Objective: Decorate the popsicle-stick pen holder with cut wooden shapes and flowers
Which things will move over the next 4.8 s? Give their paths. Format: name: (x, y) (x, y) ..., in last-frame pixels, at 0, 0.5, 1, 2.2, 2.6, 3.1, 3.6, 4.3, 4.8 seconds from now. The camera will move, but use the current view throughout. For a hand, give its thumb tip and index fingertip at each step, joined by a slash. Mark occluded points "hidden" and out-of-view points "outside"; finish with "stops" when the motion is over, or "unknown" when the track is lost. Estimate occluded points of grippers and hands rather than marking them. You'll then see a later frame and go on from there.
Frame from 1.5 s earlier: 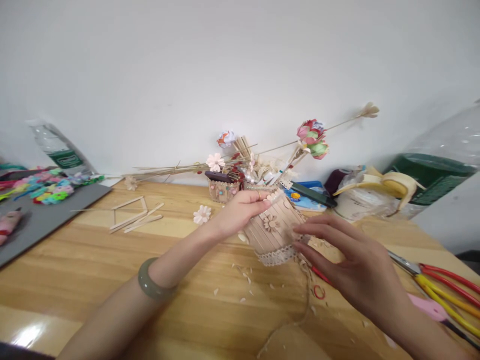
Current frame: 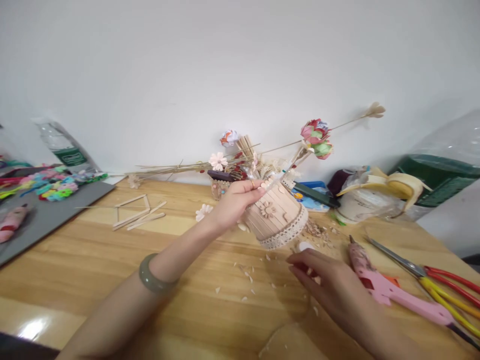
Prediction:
popsicle-stick pen holder with lace trim: (275, 214) (273, 212) (277, 215) (283, 227) (284, 229) (286, 228) (289, 230) (290, 231) (298, 234)
small cut wooden piece: hidden hidden hidden (320, 263) (316, 225) (304, 230) (310, 235) (307, 236) hidden
left hand: (270, 192)/(277, 195) (269, 189)/(279, 190) (277, 193)/(279, 194) (282, 200)/(286, 203) (285, 201)/(288, 205) (286, 200)/(290, 204) (285, 200)/(289, 206) (286, 201)/(289, 209) (285, 203)/(292, 205)
right hand: (295, 263)/(288, 267) (271, 256)/(264, 261) (304, 289)/(294, 295) (327, 266)/(319, 266) (326, 236)/(316, 228) (313, 233)/(306, 232) (322, 237)/(316, 238) (315, 237)/(313, 244) (312, 265)/(331, 202)

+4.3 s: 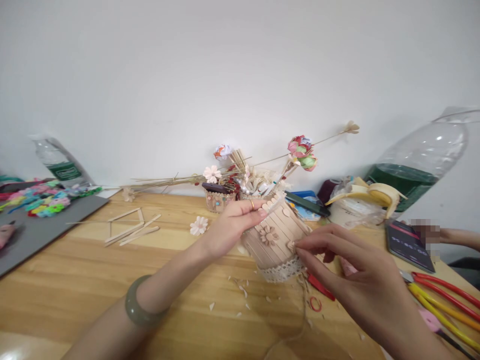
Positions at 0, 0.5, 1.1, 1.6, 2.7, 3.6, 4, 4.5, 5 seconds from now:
popsicle-stick pen holder with lace trim: (277, 241) (284, 244) (281, 260) (284, 264) (282, 259) stops
left hand: (272, 213)/(276, 220) (272, 215)/(279, 216) (287, 278)/(295, 250) (291, 282)/(300, 246) (290, 274)/(291, 248) (289, 265)/(288, 247) (289, 266)/(288, 247) (284, 273)/(288, 250) (286, 273)/(290, 247)
right hand: (300, 247)/(298, 253) (299, 274)/(313, 213) (281, 287)/(289, 226) (296, 266)/(296, 226) (286, 264)/(289, 225) (287, 264)/(288, 224) (288, 264)/(287, 227) (294, 260)/(293, 227) (292, 259)/(291, 228)

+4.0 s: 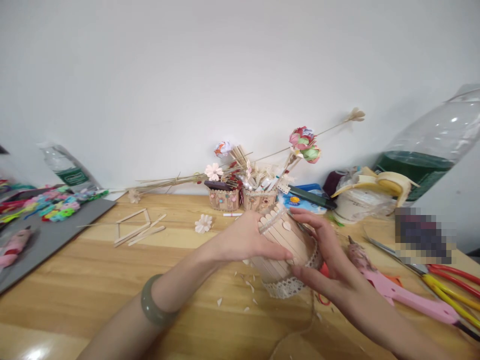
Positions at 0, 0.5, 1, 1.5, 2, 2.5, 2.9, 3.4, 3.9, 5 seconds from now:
popsicle-stick pen holder with lace trim: (284, 253) (287, 254) (287, 253) (288, 251) (290, 220) (288, 222) (288, 221) (286, 221) (285, 223) (288, 225)
left hand: (295, 260)/(293, 242) (290, 268)/(293, 244) (292, 268)/(295, 241) (285, 263)/(293, 245) (309, 251)/(306, 219) (307, 236)/(302, 210) (304, 234)/(298, 209) (304, 232)/(298, 207) (301, 228)/(299, 206) (298, 229)/(300, 204)
right hand: (294, 259)/(292, 221) (300, 255)/(298, 221) (298, 253)/(296, 222) (305, 260)/(305, 227) (316, 242)/(316, 238) (321, 247)/(308, 241) (320, 248)/(304, 239) (316, 247)/(301, 235) (309, 237)/(307, 232) (307, 233)/(312, 225)

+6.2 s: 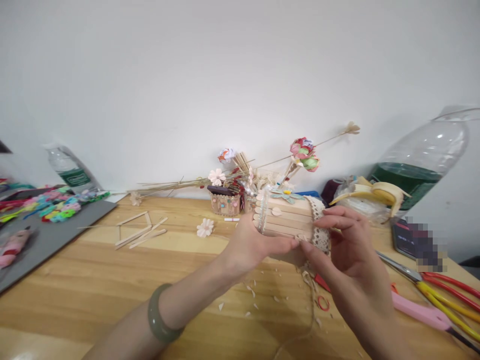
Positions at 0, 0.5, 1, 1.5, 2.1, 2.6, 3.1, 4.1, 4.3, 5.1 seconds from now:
popsicle-stick pen holder with lace trim: (291, 228) (292, 237) (292, 241) (293, 242) (291, 242) (291, 242) (291, 242) (290, 240) (289, 241) (268, 249)
left hand: (309, 242)/(303, 215) (306, 249)/(305, 219) (306, 254)/(306, 230) (302, 257)/(306, 231) (306, 253)/(304, 227) (307, 253)/(304, 224) (308, 253)/(306, 224) (302, 250)/(301, 222) (290, 243)/(295, 218) (266, 259)/(277, 231)
right hand: (305, 235)/(313, 227) (316, 237)/(323, 237) (306, 238)/(323, 247) (304, 242)/(325, 251) (306, 245)/(318, 248) (306, 245)/(315, 245) (305, 245)/(317, 246) (307, 239)/(313, 243) (302, 243)/(314, 244) (287, 264)/(287, 246)

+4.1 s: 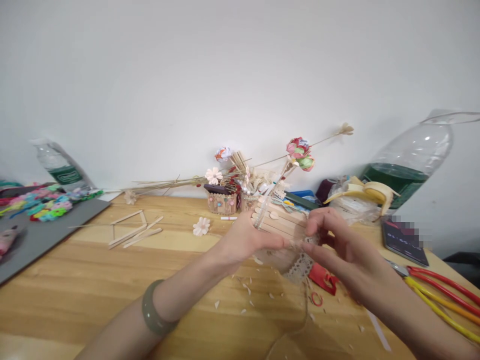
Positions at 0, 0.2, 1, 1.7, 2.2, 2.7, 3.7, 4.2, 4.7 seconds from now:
popsicle-stick pen holder with lace trim: (285, 237) (284, 238) (264, 246) (272, 236) (269, 241) stops
left hand: (296, 247)/(296, 219) (286, 240)/(290, 216) (262, 256)/(273, 228) (259, 222)/(262, 205) (258, 249)/(265, 249) (261, 254)/(267, 252) (262, 262)/(268, 254) (259, 261)/(266, 257) unknown
right hand: (301, 236)/(307, 240) (297, 240)/(308, 241) (282, 260)/(282, 243) (265, 257)/(289, 212) (257, 256)/(287, 219) (260, 255)/(284, 220) (264, 254)/(282, 220) stops

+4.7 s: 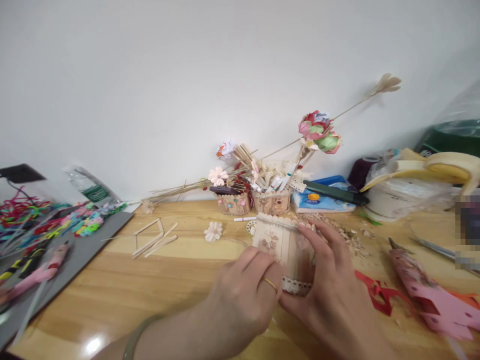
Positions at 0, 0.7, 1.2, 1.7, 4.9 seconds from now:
popsicle-stick pen holder with lace trim: (284, 254) (294, 247) (290, 250) (291, 250) (262, 207)
right hand: (284, 270)/(299, 227) (292, 267)/(325, 215) (288, 270)/(315, 218) (288, 269)/(313, 218) unknown

